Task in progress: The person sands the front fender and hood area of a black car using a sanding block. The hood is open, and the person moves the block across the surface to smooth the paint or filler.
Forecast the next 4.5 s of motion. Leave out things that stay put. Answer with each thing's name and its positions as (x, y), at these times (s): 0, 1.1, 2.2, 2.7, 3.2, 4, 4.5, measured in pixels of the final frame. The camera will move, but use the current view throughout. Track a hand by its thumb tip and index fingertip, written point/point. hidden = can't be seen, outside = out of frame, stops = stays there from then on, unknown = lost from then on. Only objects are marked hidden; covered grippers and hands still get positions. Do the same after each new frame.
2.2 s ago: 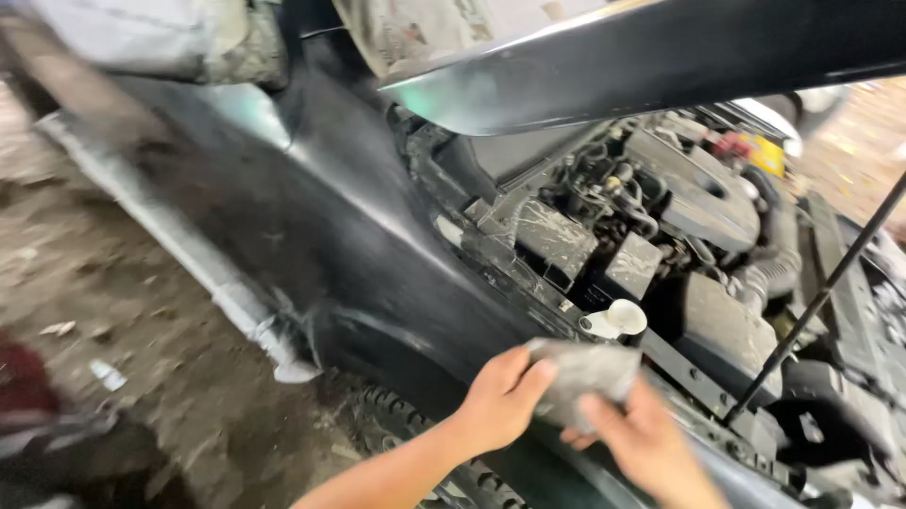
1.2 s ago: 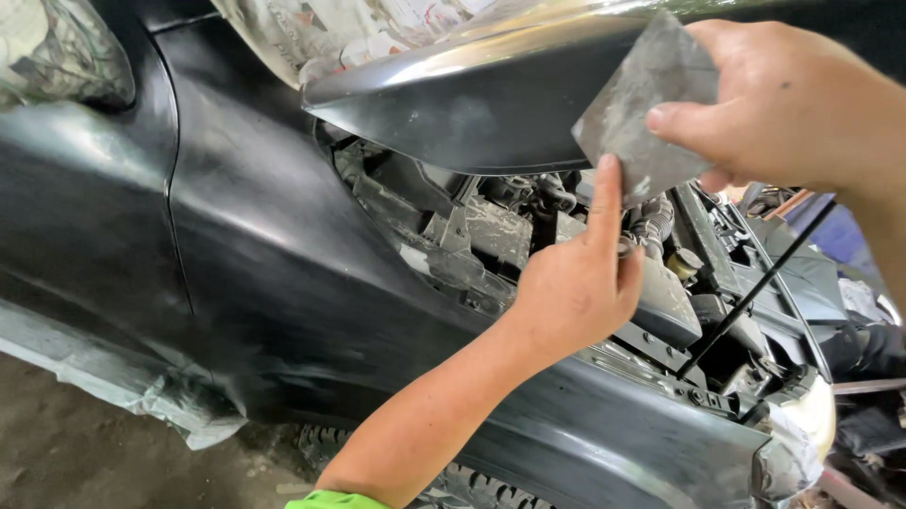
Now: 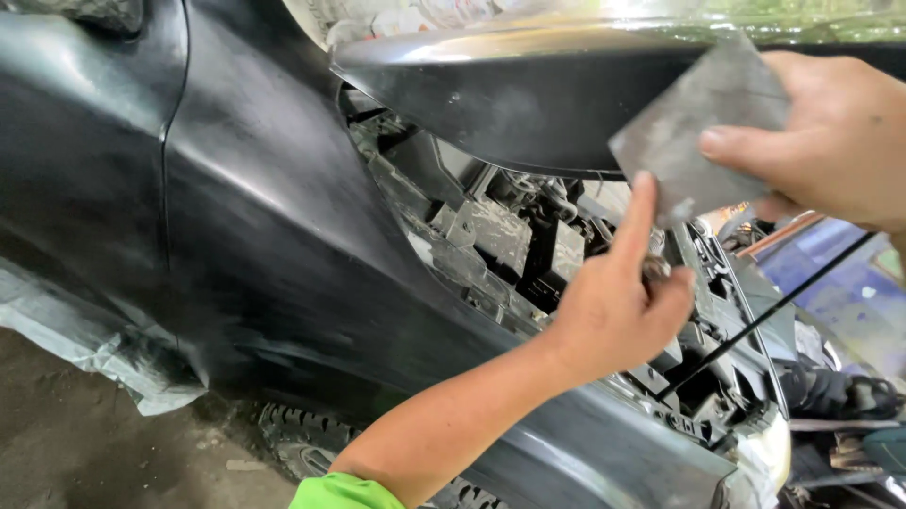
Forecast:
flat gray square sanding block: (701, 130) (691, 114) (647, 117) (657, 111) (638, 112) (552, 172) (577, 129)
small metal wrench: (655, 270) (632, 264) (612, 256) (622, 248) (596, 247) (484, 222) (535, 230)
left hand: (684, 280)/(630, 178) (665, 278)/(617, 172) (637, 261)/(584, 167) (637, 267)/(586, 164) (614, 265)/(570, 162) (514, 215)/(515, 200) (566, 232)/(571, 223)
right hand: (704, 143)/(702, 124) (697, 123)/(706, 99) (659, 129)/(675, 108) (662, 123)/(659, 103) (637, 124)/(628, 102) (554, 189)/(577, 114) (565, 168)/(588, 24)

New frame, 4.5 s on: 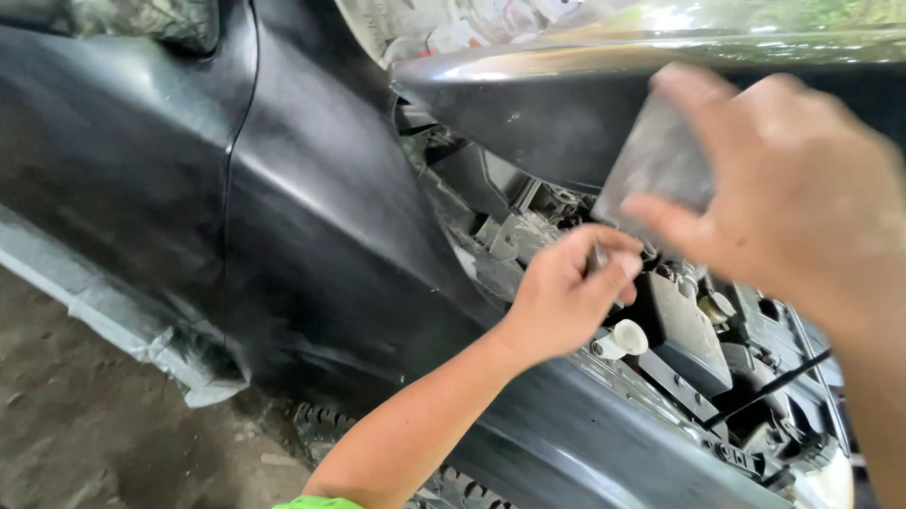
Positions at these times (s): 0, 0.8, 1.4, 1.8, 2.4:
flat gray square sanding block: (660, 170) (655, 105) (644, 113) outside outside
small metal wrench: (599, 259) (605, 272) (610, 283) (635, 300) (673, 327)
left hand: (633, 263)/(637, 253) (642, 279)/(627, 188) (627, 288)/(617, 202) (655, 312)/(679, 228) (697, 342)/(716, 275)
right hand: (642, 205)/(681, 71) (621, 162)/(685, 26) (599, 171)/(655, 52) outside (811, 164)/outside

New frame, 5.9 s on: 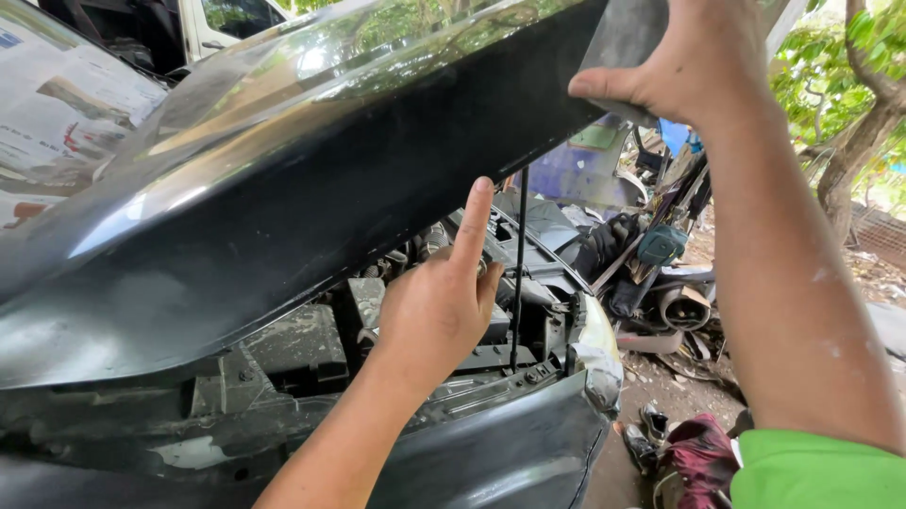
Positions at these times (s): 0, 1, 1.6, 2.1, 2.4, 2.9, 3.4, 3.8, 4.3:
flat gray square sanding block: (626, 49) (526, 96) (603, 68) (657, 49) (617, 57) (608, 54) (788, 23) outside outside
small metal wrench: hidden hidden hidden hidden hidden (486, 337) (454, 285) (467, 280) (486, 256)
left hand: (494, 273)/(474, 181) (500, 280)/(467, 183) (504, 288)/(456, 197) (494, 341)/(470, 284) (507, 346)/(485, 297) (507, 342)/(487, 288) (484, 287)/(434, 187) (489, 273)/(442, 189) (509, 251)/(458, 168)
right hand: (579, 100)/outside (501, 145)/(538, 6) unknown

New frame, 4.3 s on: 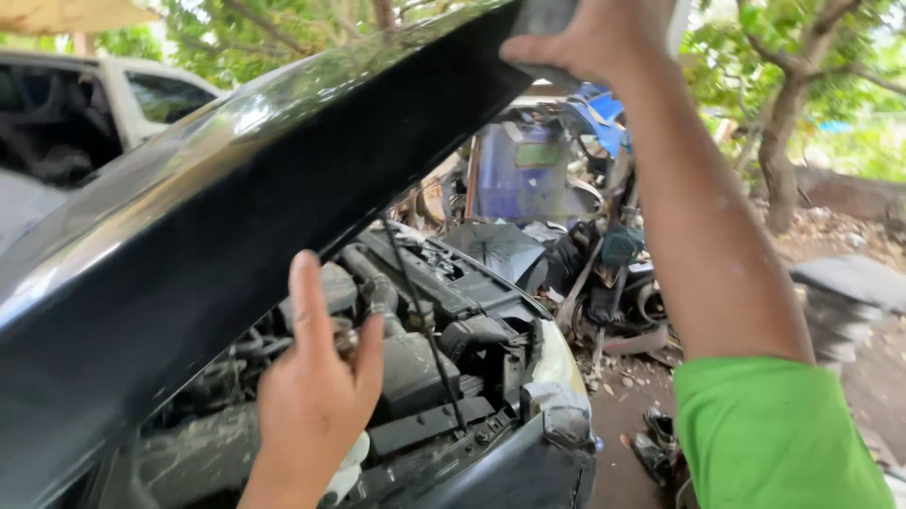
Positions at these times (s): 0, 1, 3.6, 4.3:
flat gray square sanding block: (548, 25) (571, 15) hidden (195, 412)
small metal wrench: (345, 341) (334, 348) hidden outside
left hand: (377, 327)/(291, 260) (359, 333)/(289, 261) (365, 365)/(305, 296) outside

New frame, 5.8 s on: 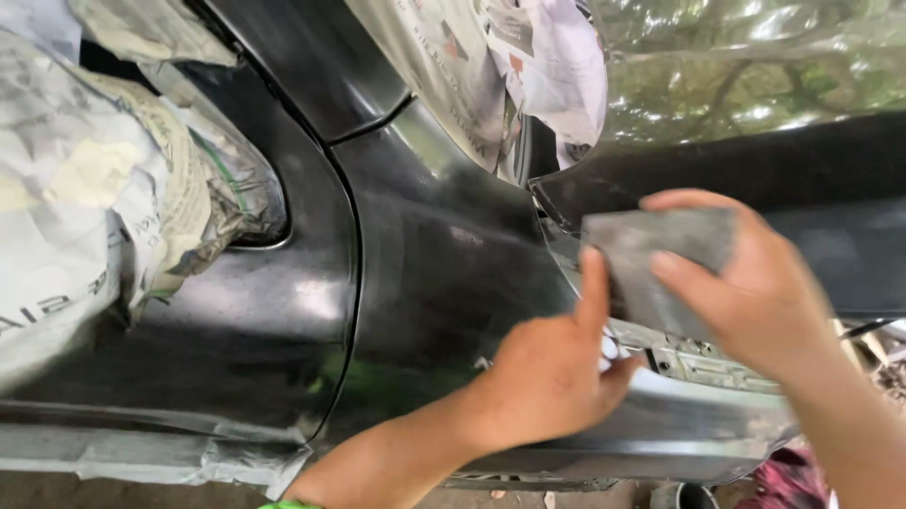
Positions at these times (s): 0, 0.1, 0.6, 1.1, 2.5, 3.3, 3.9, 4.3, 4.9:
flat gray square sanding block: (654, 269) (655, 258) (648, 274) (618, 276) (665, 261) (635, 255) (634, 269) (648, 229) (590, 242)
small metal wrench: hidden (599, 332) (599, 361) (592, 363) (611, 357) (596, 348) (599, 351) (579, 348) (566, 334)
left hand: (631, 363)/(580, 250) (632, 359)/(577, 244) (644, 394)/(566, 257) (633, 390)/(562, 252) (648, 396)/(581, 253) (641, 380)/(571, 250) (648, 387)/(574, 250) (620, 369)/(556, 236) (604, 356)/(561, 244)
right hand: (665, 260)/(662, 205) (663, 254)/(660, 204) (652, 266)/(657, 213) (623, 258)/(631, 206) (661, 247)/(656, 198) (646, 248)/(643, 202) (642, 255)/(644, 208) (652, 224)/(660, 163) (633, 271)/(561, 210)

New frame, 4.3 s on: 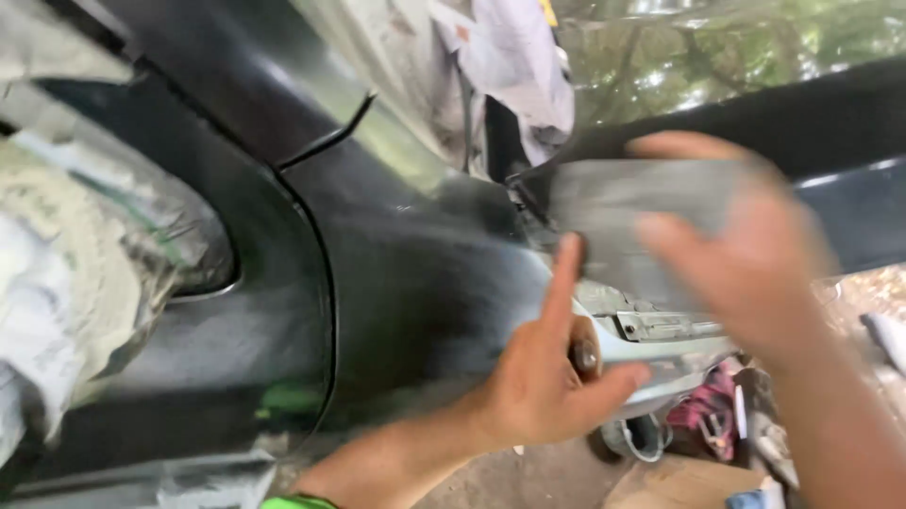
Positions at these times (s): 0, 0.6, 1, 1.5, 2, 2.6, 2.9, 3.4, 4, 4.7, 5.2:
flat gray square sanding block: (644, 230) (586, 249) (551, 239) (570, 232) (538, 212) (578, 153) (534, 157) (527, 153) (623, 177) (586, 236) (636, 254)
small metal wrench: (585, 356) (567, 342) (567, 358) (549, 383) (518, 358) (525, 339) (508, 340) (503, 339) (511, 340) (515, 323) (555, 302)
left hand: (629, 373)/(542, 240) (609, 360)/(548, 246) (607, 382)/(554, 263) (590, 404)/(548, 278) (556, 384)/(519, 264) (561, 368)/(575, 293) (550, 362)/(562, 311) (541, 357)/(554, 313) (546, 359)/(559, 307) (555, 335)/(562, 298) (603, 290)/(610, 295)
right hand: (649, 226)/(649, 160) (633, 274)/(554, 218) (599, 255)/(534, 199) (618, 240)/(538, 189) (597, 217)/(520, 171) (580, 143)/(570, 75) (490, 149)/(542, 95) (481, 167)/(532, 104) (538, 197)/(603, 141) (549, 240)/(597, 178) (647, 273)/(637, 249)

